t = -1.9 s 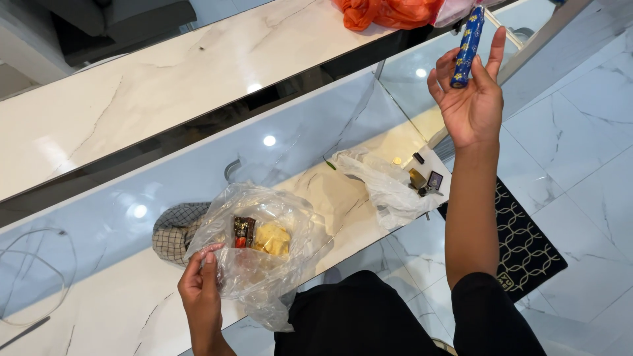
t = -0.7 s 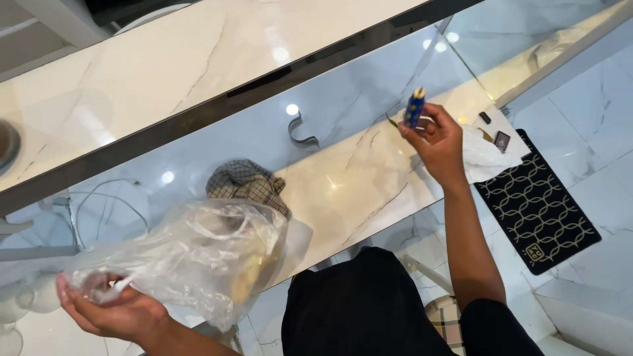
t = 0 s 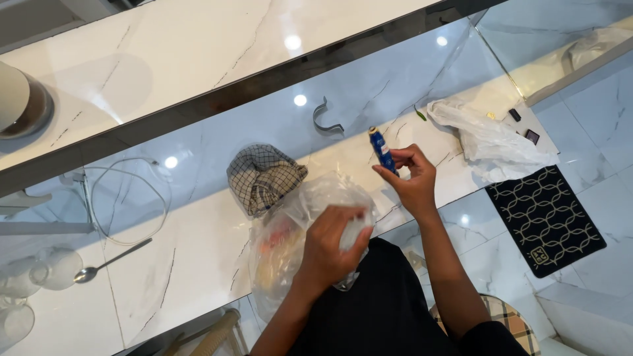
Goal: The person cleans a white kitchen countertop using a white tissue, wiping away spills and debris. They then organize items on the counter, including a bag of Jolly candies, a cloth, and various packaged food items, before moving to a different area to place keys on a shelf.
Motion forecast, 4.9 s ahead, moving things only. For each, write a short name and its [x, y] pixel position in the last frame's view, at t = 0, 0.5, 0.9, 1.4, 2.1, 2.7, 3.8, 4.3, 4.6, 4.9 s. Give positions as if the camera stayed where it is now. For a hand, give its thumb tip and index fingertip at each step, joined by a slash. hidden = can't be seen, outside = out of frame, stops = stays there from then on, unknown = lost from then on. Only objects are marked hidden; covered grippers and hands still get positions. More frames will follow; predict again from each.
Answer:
blue patterned tube: [382, 151] [307, 201] [304, 202] [347, 176] [395, 174] [426, 175] [458, 116] [462, 98] [461, 102] [449, 91]
curved gray metal bracket: [321, 121] [321, 121] [327, 133] [358, 167] [397, 171] [427, 180] hidden hidden hidden hidden
small green chili: [420, 115] [420, 115] [420, 115] [420, 115] [461, 120] [515, 128] [541, 138] [511, 117] [505, 116] hidden
crumpled white plastic bag: [490, 141] [490, 141] [490, 141] [490, 141] [490, 141] [490, 141] [485, 121] [495, 110] [491, 112] [487, 113]
left hand: [366, 228]/[358, 205] [303, 192]/[316, 195] [307, 191]/[313, 194] [358, 169]/[348, 176] [391, 166]/[393, 171] [421, 167]/[424, 170] [468, 124]/[459, 132] [472, 104]/[469, 112] [471, 102]/[469, 109] [460, 94]/[458, 103]
right hand: [375, 171]/[387, 157] [341, 132]/[344, 116] [347, 147]/[345, 143] [417, 131]/[416, 121] [417, 165]/[418, 156] [527, 132]/[525, 121] [548, 145]/[549, 135] [503, 105]/[501, 97] [488, 112]/[498, 107] [473, 145]/[535, 80]

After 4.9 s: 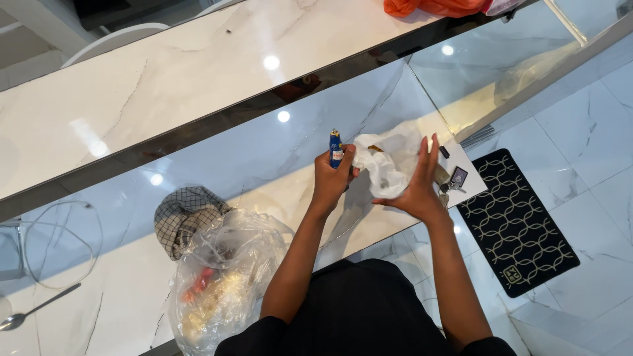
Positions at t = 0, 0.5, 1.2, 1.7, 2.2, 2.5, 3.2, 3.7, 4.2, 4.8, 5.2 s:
blue patterned tube: [336, 148] [312, 170] [295, 194] [325, 184] outside outside outside outside outside hidden hidden
curved gray metal bracket: hidden [333, 181] [317, 201] [321, 202] [325, 202] [327, 199] [336, 196] [363, 158] outside outside [349, 0]
crumpled white plastic bag: [384, 164] [416, 88] hidden hidden hidden hidden hidden hidden hidden hidden hidden
left hand: [354, 148]/[358, 154] [329, 166]/[339, 166] [309, 186]/[319, 191] [317, 172]/[319, 155] [314, 188]/[323, 176] [329, 192]/[328, 179] [332, 192]/[336, 177] [356, 164]/[358, 149] outside outside [359, 84]/[365, 81]
right hand: [375, 194]/[420, 136] [412, 105]/[420, 97] [394, 46]/[400, 44] [336, 195]/[329, 171] outside outside [411, 87]/[417, 67] [382, 175]/[378, 158] [454, 184]/[445, 178] [462, 190]/[468, 180] [447, 178]/[466, 169]

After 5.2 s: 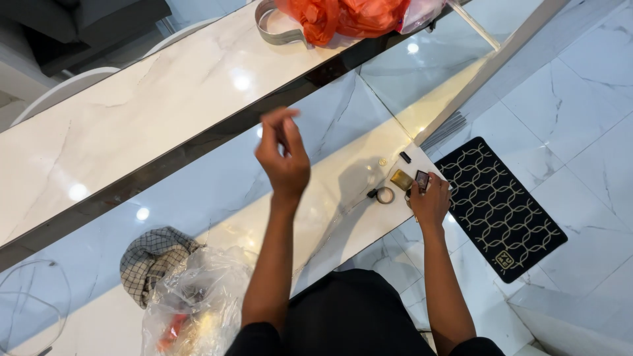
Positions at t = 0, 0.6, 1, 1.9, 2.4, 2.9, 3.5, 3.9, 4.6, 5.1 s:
keys with rectangular keychain: [420, 183] [431, 181] [381, 193] [329, 220] [338, 222] [339, 215] [321, 214] [317, 216] [315, 218] [311, 220]
small roll of black tape: [385, 195] [385, 195] [383, 195] [379, 196] [368, 202] [355, 206] [338, 202] [335, 204] [334, 206] [331, 208]
brass padlock: [402, 179] [402, 179] [402, 179] [402, 179] [402, 179] [402, 179] [411, 171] [402, 158] [388, 163] [382, 168]
small black stick-shaped item: [405, 157] [405, 157] [405, 157] [405, 157] [405, 157] [405, 157] [405, 157] [395, 155] [378, 164] [372, 168]
left hand: [288, 119]/[296, 115] [358, 211]/[364, 213] [353, 198]/[367, 200] [329, 204]/[338, 212] [336, 200]/[349, 205] [349, 206]/[353, 213] [331, 204]/[335, 210] [328, 207]/[332, 214] stops
right hand: [413, 184]/[431, 173] [429, 181]/[434, 179] [387, 200]/[387, 192] [374, 212]/[384, 193] [362, 212]/[365, 191] [378, 200]/[382, 179] [416, 157]/[417, 155] [390, 158]/[397, 156] [375, 169]/[385, 163] [371, 174]/[377, 167]

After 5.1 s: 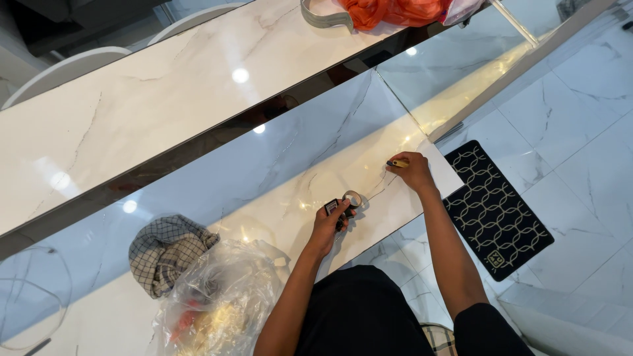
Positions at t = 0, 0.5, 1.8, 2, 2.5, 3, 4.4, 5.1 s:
keys with rectangular keychain: [336, 211] [379, 205] outside outside outside outside outside outside
small roll of black tape: [352, 200] [397, 196] outside outside outside outside outside outside
brass padlock: [400, 163] [437, 199] outside outside outside outside outside outside
small black stick-shaped item: [390, 163] [427, 193] outside outside outside outside outside outside
left hand: [347, 201]/[350, 208] [392, 198]/[392, 204] outside outside outside outside outside outside
right hand: [388, 169]/[394, 162] [418, 197]/[421, 194] outside outside outside outside outside outside

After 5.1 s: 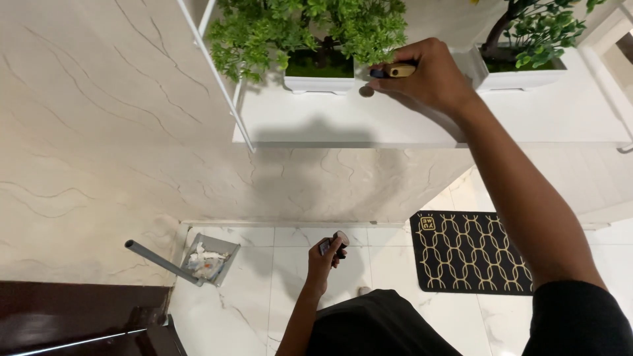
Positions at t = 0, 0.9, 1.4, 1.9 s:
keys with rectangular keychain: [330, 248] [308, 253] [300, 253] [303, 228]
small roll of black tape: [340, 238] [320, 245] [313, 244] [323, 218]
brass padlock: [400, 70] [412, 76] [398, 84] [399, 86]
left hand: [339, 240]/[342, 247] [318, 247]/[321, 252] [312, 245]/[315, 251] [310, 217]/[319, 228]
right hand: [375, 85]/[381, 75] [395, 95]/[401, 63] [392, 103]/[397, 69] [343, 231]/[341, 217]

